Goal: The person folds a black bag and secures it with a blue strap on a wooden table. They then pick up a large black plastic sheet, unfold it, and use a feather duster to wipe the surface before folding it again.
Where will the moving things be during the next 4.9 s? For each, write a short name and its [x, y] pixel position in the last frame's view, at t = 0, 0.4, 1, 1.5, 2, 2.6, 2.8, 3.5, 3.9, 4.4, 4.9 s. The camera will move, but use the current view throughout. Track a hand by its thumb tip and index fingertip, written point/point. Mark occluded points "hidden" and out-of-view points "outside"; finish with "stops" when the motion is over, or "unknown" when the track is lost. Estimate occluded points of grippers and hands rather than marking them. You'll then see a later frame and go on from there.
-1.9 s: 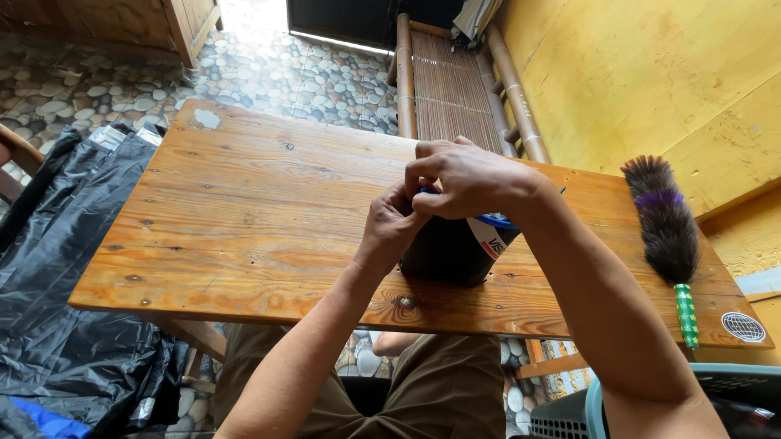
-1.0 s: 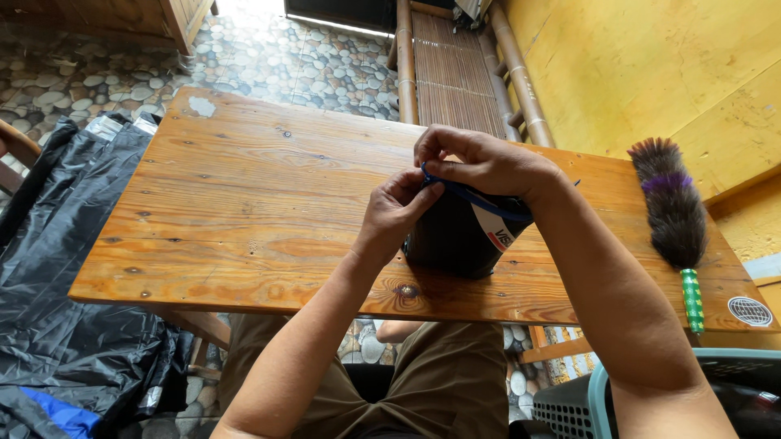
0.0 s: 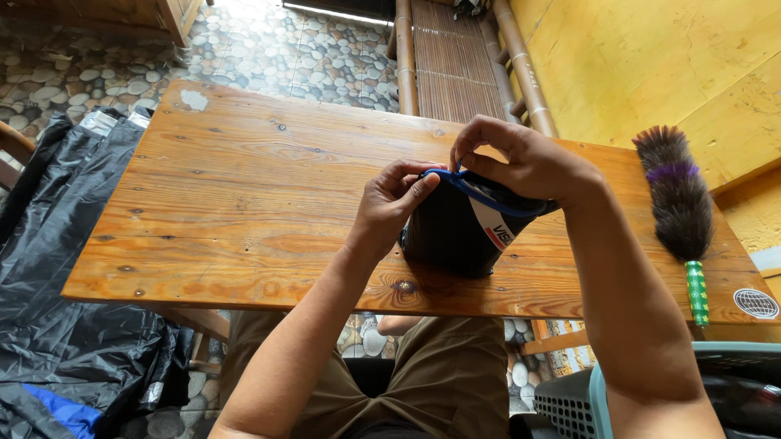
black zip pouch with blue trim: [459, 224] [435, 217] [438, 232] [435, 233] [436, 235] [438, 235] [438, 237] [433, 234] stops
left hand: [438, 186]/[437, 174] [404, 175]/[404, 165] [452, 212]/[447, 195] [453, 209]/[441, 202] [450, 213]/[436, 212] [453, 212]/[435, 209] [453, 213]/[436, 208] [450, 210]/[444, 180] [451, 210]/[440, 198] [450, 215]/[441, 195] [440, 207]/[433, 190]
right hand: [460, 171]/[457, 164] [471, 214]/[478, 168] [468, 212]/[476, 189] [467, 211]/[475, 199] [471, 217]/[483, 185] [482, 216]/[488, 203] [479, 218]/[486, 208] [471, 204]/[475, 196] [468, 207]/[474, 198] [461, 211]/[461, 199] [464, 211]/[465, 200]

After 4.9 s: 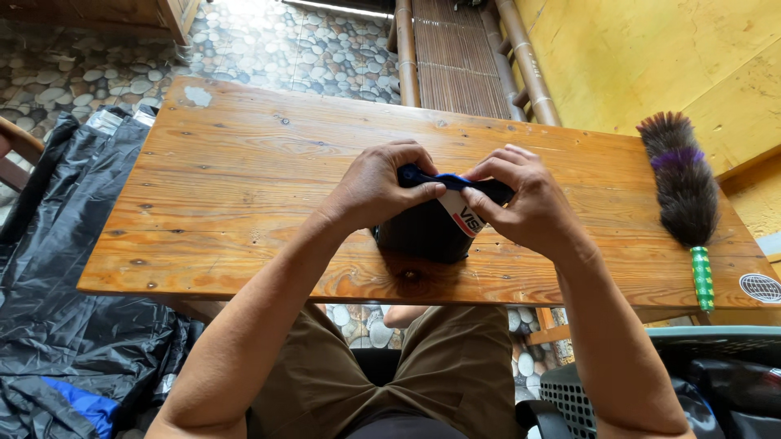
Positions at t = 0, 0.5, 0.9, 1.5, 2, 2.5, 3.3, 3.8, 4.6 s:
right hand: [467, 200]/[468, 188] [454, 194]/[458, 185] [454, 195]/[459, 188] [424, 184]/[433, 177] [422, 183]/[421, 174] [422, 165]/[420, 161] [438, 178]/[440, 171] [448, 215]/[449, 191] [439, 210]/[442, 197]

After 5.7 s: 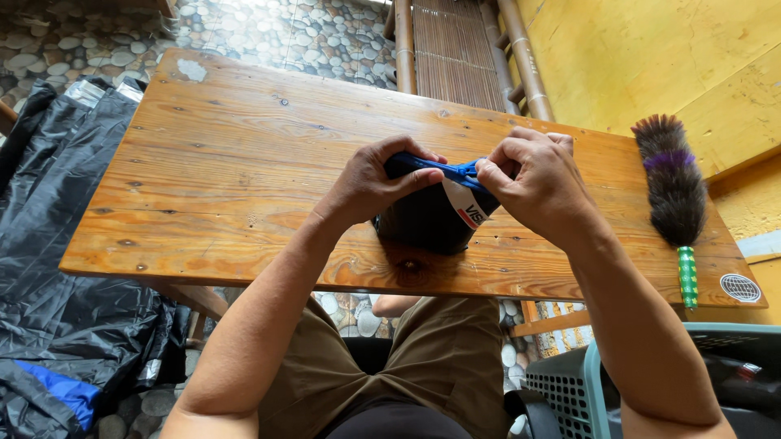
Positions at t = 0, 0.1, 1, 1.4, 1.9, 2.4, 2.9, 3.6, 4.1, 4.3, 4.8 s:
black zip pouch with blue trim: [432, 210] [433, 209] [442, 206] [449, 149] [425, 181] [428, 178] [423, 179] [416, 180] [430, 178] [424, 177] [422, 174]
left hand: [443, 185]/[441, 168] [442, 185]/[439, 169] [458, 178]/[454, 162] [404, 126]/[395, 119] [403, 139]/[389, 146] [408, 136]/[393, 146] [393, 131]/[385, 150] [367, 131]/[369, 154] [420, 145]/[404, 162] [411, 142]/[394, 160] [395, 132]/[391, 144]
right hand: [480, 172]/[490, 183] [484, 174]/[496, 184] [461, 222]/[474, 141] [487, 164]/[493, 158] [464, 170]/[460, 181] [460, 167]/[464, 181] [459, 167]/[459, 184] [458, 165]/[456, 183] [453, 180]/[461, 189] [452, 173]/[458, 184] [442, 178]/[452, 174]

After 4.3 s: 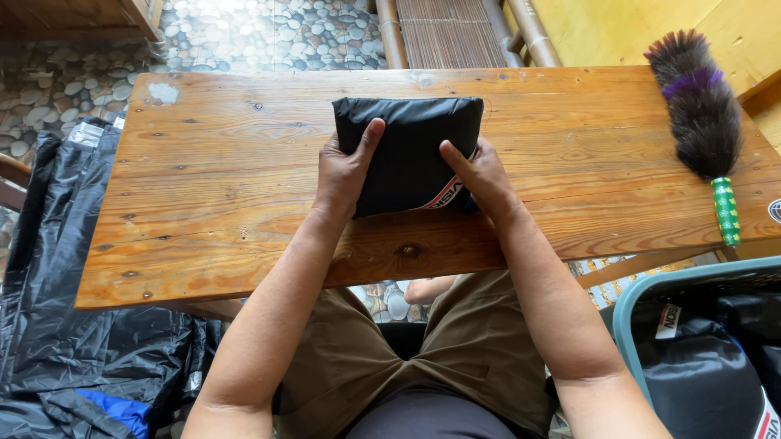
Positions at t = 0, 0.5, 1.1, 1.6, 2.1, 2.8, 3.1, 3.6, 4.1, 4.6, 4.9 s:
black zip pouch with blue trim: [408, 155] [406, 152] [403, 154] [404, 155] [405, 152] [419, 136] [458, 186] [436, 209] [449, 174] [373, 96] [374, 105]
feather duster with green handle: [707, 128] [707, 128] [707, 128] [652, 132] [493, 176] [552, 160] [553, 154] [492, 193] [651, 120] [661, 132] [661, 132]
left hand: [385, 121]/[373, 143] [368, 113]/[368, 127] [358, 124]/[354, 133] [353, 123]/[366, 136] [350, 118]/[365, 126] [398, 158]/[376, 120] [418, 199]/[443, 188] [413, 207]/[432, 200] [386, 206]/[413, 166] [346, 154]/[325, 130] [344, 145]/[331, 131]
right hand: [437, 145]/[447, 156] [428, 152]/[439, 146] [641, 139]/[702, 125] [651, 165]/[674, 165] [545, 244]/[528, 203] [598, 235]/[592, 204] [616, 264]/[602, 216] [582, 279]/[563, 233] [665, 188]/[669, 154] [478, 126]/[476, 98] [466, 126]/[467, 102]

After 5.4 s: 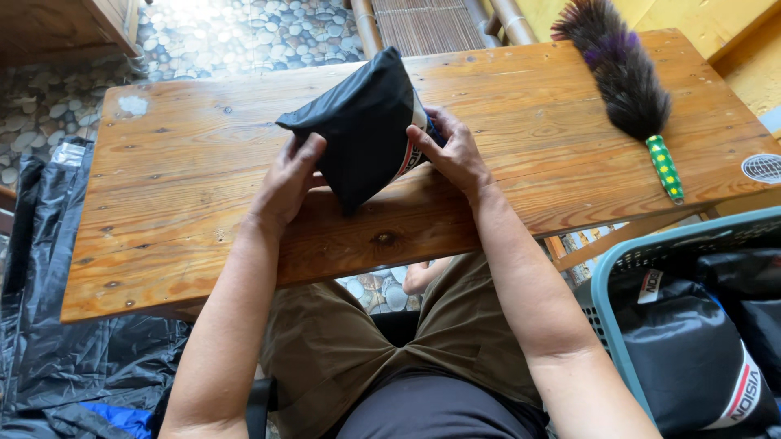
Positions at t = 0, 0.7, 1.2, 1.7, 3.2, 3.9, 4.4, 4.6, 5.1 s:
black zip pouch with blue trim: [360, 128] [447, 153] [719, 304] outside outside hidden hidden hidden hidden
left hand: [317, 142]/[320, 130] [388, 145]/[379, 142] [666, 296]/[644, 284] outside [698, 352]/[703, 336] [267, 212]/[242, 188] [271, 210]/[262, 197] [233, 220]/[230, 211] [169, 375]/[129, 382]
right hand: [407, 135]/[410, 115] [488, 141]/[488, 117] outside outside outside [406, 172]/[411, 129] [307, 228]/[311, 193] [236, 282]/[240, 251] [145, 393]/[133, 391]

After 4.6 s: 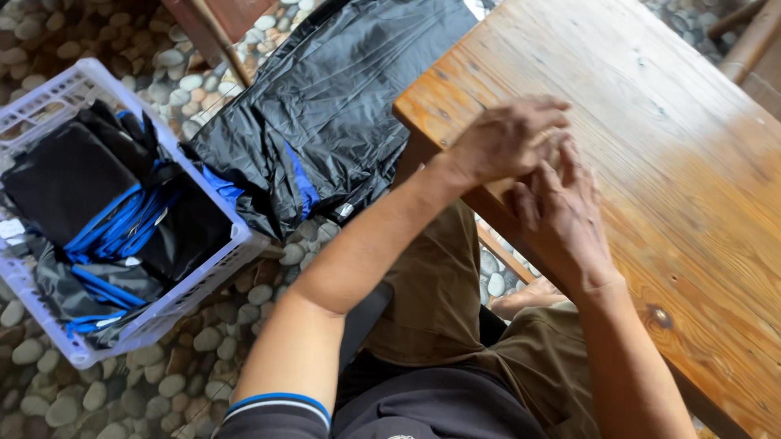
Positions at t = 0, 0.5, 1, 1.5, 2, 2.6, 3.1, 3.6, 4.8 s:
black plastic sheet with blue patch: [342, 98] [342, 98] [345, 88] [354, 83] [359, 77] [296, 108] [197, 168] [328, 87] [752, 219]
left hand: [567, 148]/[573, 138] [359, 185]/[334, 160] [319, 180]/[320, 180] [368, 232]/[349, 217] [326, 109]/[315, 119] [212, 143]/[208, 121] outside/[0, 273] [48, 123]/[39, 119] [544, 74]/[520, 34]
right hand: [514, 195]/[532, 173] [359, 187]/[353, 178] [358, 160]/[364, 186] [348, 132]/[356, 138] [356, 140]/[362, 146] [373, 132]/[371, 140] [338, 122]/[342, 111] [586, 23]/[620, 17] outside

